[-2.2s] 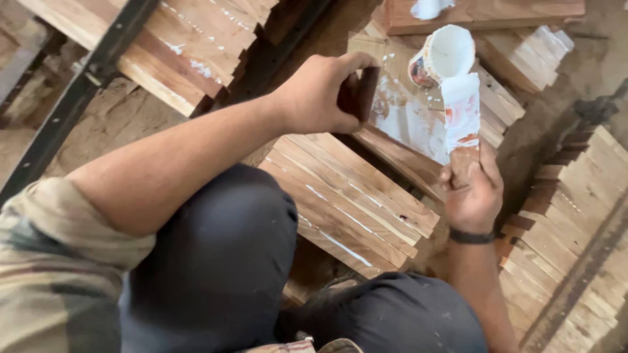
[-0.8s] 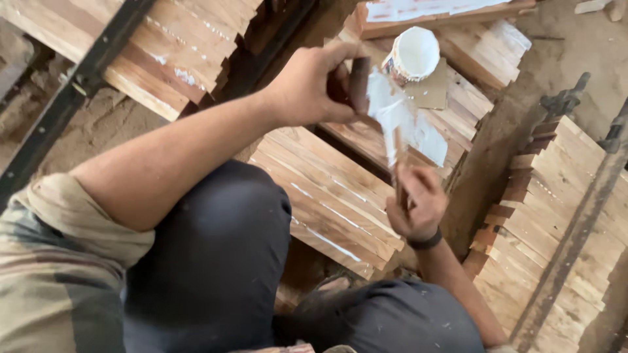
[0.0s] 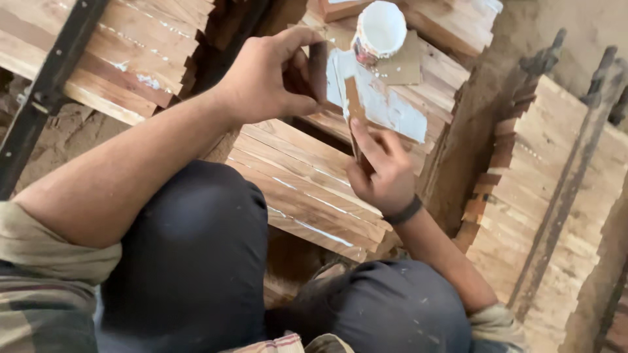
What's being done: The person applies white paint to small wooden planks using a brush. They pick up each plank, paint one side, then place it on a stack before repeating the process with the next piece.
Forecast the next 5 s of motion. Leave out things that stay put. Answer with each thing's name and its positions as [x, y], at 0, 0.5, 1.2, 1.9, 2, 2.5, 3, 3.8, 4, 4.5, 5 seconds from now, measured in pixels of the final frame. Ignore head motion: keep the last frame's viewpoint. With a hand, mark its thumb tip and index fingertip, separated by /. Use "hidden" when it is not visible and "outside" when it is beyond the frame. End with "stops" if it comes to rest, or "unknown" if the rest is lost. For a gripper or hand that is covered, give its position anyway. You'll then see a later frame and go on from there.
flat wooden spreader stick: [351, 103] [404, 128] [367, 138] [424, 161] [442, 166] [451, 105] [475, 168] [468, 195] [467, 195] [450, 191] [439, 185]
light wooden plank: [375, 103] [396, 99] [409, 101] [402, 98] [394, 99] [357, 104] [343, 115] [347, 134] [351, 131] [342, 134] [339, 138]
left hand: [311, 108]/[319, 47] [296, 112]/[302, 46] [291, 112]/[301, 49] [281, 106]/[291, 48] [274, 105]/[283, 45] [255, 105]/[257, 56] [251, 101]/[259, 75] [237, 123]/[253, 89] [238, 116]/[253, 86] [244, 102]/[248, 98] [253, 112]/[249, 108]
right hand: [363, 157]/[363, 120] [391, 168]/[394, 140] [371, 178]/[374, 151] [417, 184]/[428, 168] [426, 188]/[440, 174] [430, 126]/[431, 124] [449, 177]/[450, 170] [430, 206]/[435, 197] [427, 206]/[433, 198] [420, 201]/[421, 196] [414, 193]/[415, 196]

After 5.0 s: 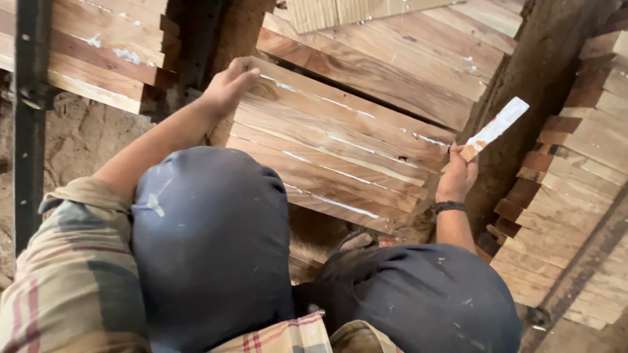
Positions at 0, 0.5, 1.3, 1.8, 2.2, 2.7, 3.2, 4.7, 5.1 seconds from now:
flat wooden spreader stick: [491, 132] [499, 90] [553, 92] [571, 42] outside outside outside [410, 104] [446, 98]
wooden plank with dark end and knot: [361, 81] [362, 75] [346, 51] [335, 59] [314, 74] [301, 77] [305, 78] [382, 87] [378, 84]
left hand: [256, 70]/[253, 64] [269, 34]/[268, 28] [223, 34]/[210, 44] [252, 95]/[223, 22] [254, 101]/[236, 39] [258, 111]/[246, 55] [260, 112]/[245, 54] [276, 102]/[266, 6] [264, 99]/[256, 9]
right hand: [458, 144]/[458, 148] [472, 111]/[472, 109] [501, 108]/[510, 88] [517, 73]/[511, 67] outside outside outside [410, 145]/[424, 124] [429, 138]/[442, 118]

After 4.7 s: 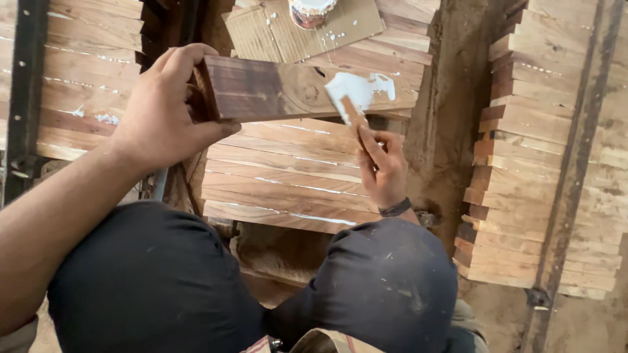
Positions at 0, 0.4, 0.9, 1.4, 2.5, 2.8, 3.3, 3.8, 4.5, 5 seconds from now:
flat wooden spreader stick: [353, 116] [388, 109] [384, 120] [385, 116] [374, 104] [403, 97] [349, 110] [357, 111] [375, 110] [341, 83]
left hand: [231, 125]/[209, 53] [223, 126]/[204, 57] [215, 123]/[197, 57] [211, 121]/[191, 63] [226, 119]/[211, 45] [221, 118]/[210, 35] [227, 123]/[221, 39] [223, 120]/[216, 40] [247, 120]/[231, 41] [251, 126]/[236, 39]
right hand: [363, 150]/[369, 129] [384, 145]/[390, 126] [387, 146]/[393, 129] [392, 143]/[396, 126] [379, 134]/[382, 113] [400, 112]/[403, 98] [365, 142]/[363, 117] [363, 137]/[360, 111] [384, 145]/[387, 120] [359, 127]/[354, 95]

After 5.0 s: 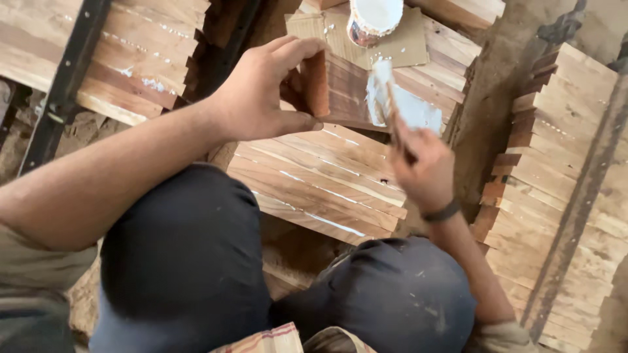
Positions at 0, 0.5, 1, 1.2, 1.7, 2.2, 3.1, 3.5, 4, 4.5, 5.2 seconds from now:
flat wooden spreader stick: [391, 103] [416, 94] [449, 130] [476, 109] [452, 125] [490, 150] [456, 158] [412, 130] [424, 72] [388, 9] [442, 64]
wooden plank with dark end and knot: [365, 98] [367, 90] [368, 87] [370, 122] [370, 127] [375, 92] [384, 89] [375, 98] [368, 97] [351, 93] [358, 78]
left hand: [311, 123]/[323, 44] [320, 117]/[332, 31] [319, 111]/[335, 30] [308, 122]/[357, 75] [312, 128]/[360, 86] [336, 113]/[343, 34] [372, 130]/[353, 47] [345, 131]/[344, 53] [323, 125]/[333, 51] [313, 119]/[322, 53] [315, 98]/[329, 22]
right hand: [397, 147]/[400, 116] [443, 130]/[428, 108] [443, 159]/[447, 138] [494, 131]/[489, 123] [479, 150]/[467, 140] [497, 172]/[487, 174] [488, 195]/[468, 181] [422, 185]/[425, 156] [429, 121]/[431, 86] [398, 5]/[401, 2] [464, 91]/[453, 101]

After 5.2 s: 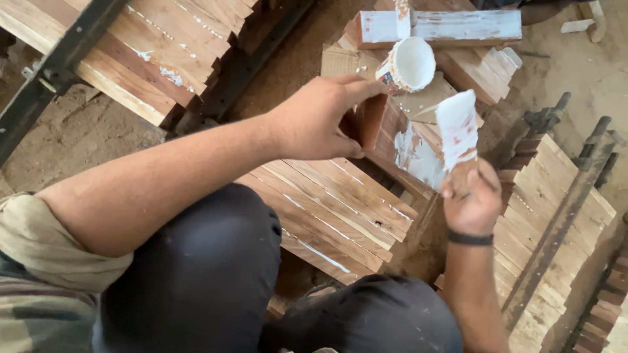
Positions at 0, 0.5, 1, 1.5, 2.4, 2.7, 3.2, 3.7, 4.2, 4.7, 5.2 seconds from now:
flat wooden spreader stick: [458, 137] [429, 170] [469, 210] [444, 202] [428, 209] [418, 206] [452, 186] [425, 176] [414, 193] [433, 194] [469, 186]
wooden plank with dark end and knot: [400, 145] [429, 155] [464, 179] [441, 174] [438, 166] [437, 166] [437, 170] [435, 166] [421, 164] [373, 148] [362, 142]
left hand: [353, 149]/[387, 87] [391, 162]/[427, 93] [432, 202]/[468, 132] [409, 197]/[432, 129] [401, 185]/[411, 94] [401, 185]/[417, 117] [400, 188]/[417, 120] [395, 183]/[402, 93] [372, 181]/[391, 119] [302, 139]/[311, 82] [289, 128]/[296, 88]
right hand: [472, 167]/[460, 173] [427, 219]/[434, 186] [459, 258]/[470, 219] [430, 260]/[440, 226] [408, 246]/[426, 219] [401, 262]/[425, 232] [428, 208]/[441, 187] [402, 228]/[426, 194] [410, 235]/[422, 209] [414, 208]/[416, 200] [437, 186]/[437, 184]

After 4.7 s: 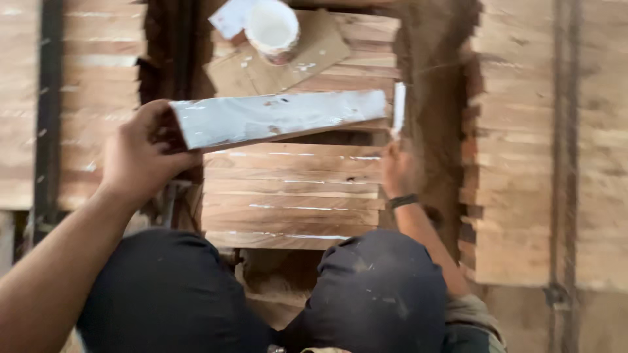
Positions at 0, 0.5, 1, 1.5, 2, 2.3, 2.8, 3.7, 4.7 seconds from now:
flat wooden spreader stick: [397, 116] [428, 83] [437, 125] [413, 117] [426, 120] [425, 123] [411, 124] [438, 133] [453, 163]
wooden plank with dark end and knot: [283, 118] [290, 117] [300, 138] stops
left hand: [201, 154]/[176, 104] [193, 151]/[183, 116] [212, 132]/[214, 134] [219, 134]/[220, 128] [217, 138]/[222, 130] [216, 132]/[222, 130] [220, 136]/[220, 135] unknown
right hand: [387, 141]/[385, 132] [398, 105]/[397, 104] [414, 145]/[413, 141] [396, 136]/[392, 133] [405, 138]/[403, 133] [403, 139]/[399, 135] [398, 142]/[394, 143] [423, 164]/[414, 170] [433, 187]/[420, 187]

